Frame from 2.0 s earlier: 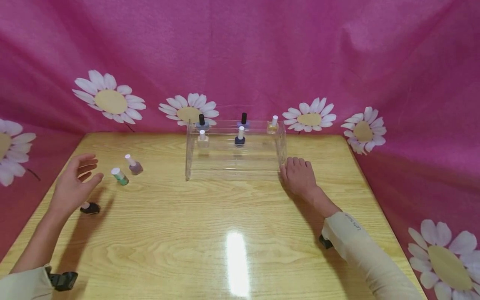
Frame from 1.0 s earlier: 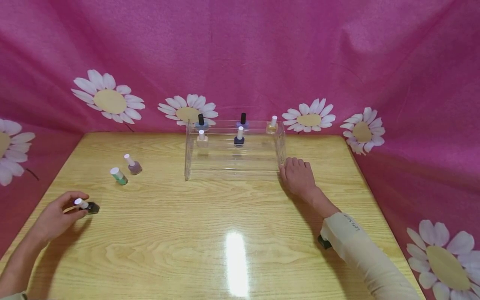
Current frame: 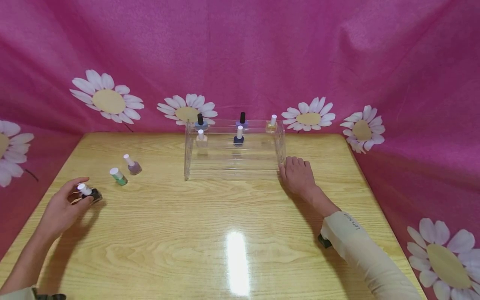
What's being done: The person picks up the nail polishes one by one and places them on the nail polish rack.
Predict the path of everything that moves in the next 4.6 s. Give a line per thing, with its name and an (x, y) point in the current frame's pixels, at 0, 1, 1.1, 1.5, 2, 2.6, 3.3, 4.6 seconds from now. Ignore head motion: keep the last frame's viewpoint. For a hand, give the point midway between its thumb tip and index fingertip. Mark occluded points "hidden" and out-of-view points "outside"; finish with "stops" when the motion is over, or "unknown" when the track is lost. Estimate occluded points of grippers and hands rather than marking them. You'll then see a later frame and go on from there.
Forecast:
black nail polish with white cap: (90, 193) (145, 160) (152, 157) (179, 148) (216, 142) (251, 138) (266, 133) (273, 137)
left hand: (103, 187) (152, 156) (159, 154) (186, 145) (222, 141) (256, 137) (271, 131) (276, 136)

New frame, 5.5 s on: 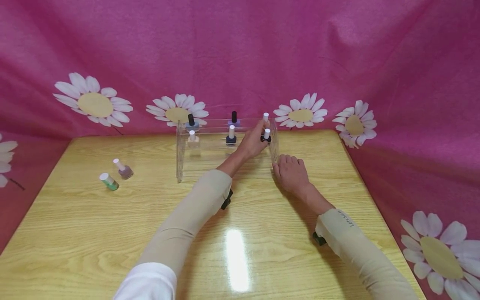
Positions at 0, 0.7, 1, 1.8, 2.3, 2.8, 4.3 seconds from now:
left hand: (269, 135) (266, 134) (262, 134) (217, 137) (185, 141) (142, 149) (116, 178)

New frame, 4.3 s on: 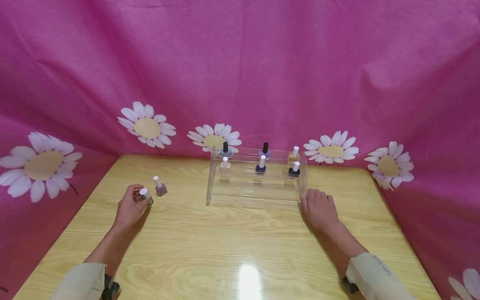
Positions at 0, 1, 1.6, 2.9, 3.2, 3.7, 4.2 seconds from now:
green nail polish with white cap: (146, 197) (154, 181) (186, 175) (221, 175) (222, 177) stops
left hand: (153, 191) (163, 178) (193, 172) (227, 173) (228, 174) (230, 176) (210, 170)

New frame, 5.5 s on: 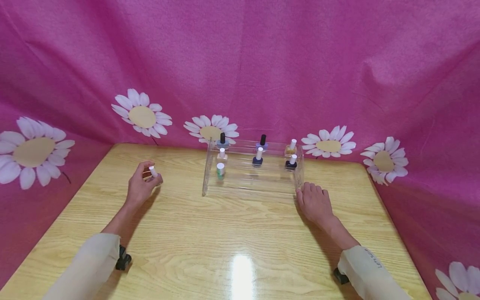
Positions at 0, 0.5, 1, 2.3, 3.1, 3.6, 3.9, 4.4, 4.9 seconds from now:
mauve nail polish with white cap: (155, 176) (155, 175) (163, 170) (217, 159) (245, 162) (255, 167) (256, 168) (259, 170) (259, 172)
left hand: (164, 170) (163, 170) (171, 168) (223, 158) (250, 161) (259, 165) (260, 166) (261, 168) (261, 170)

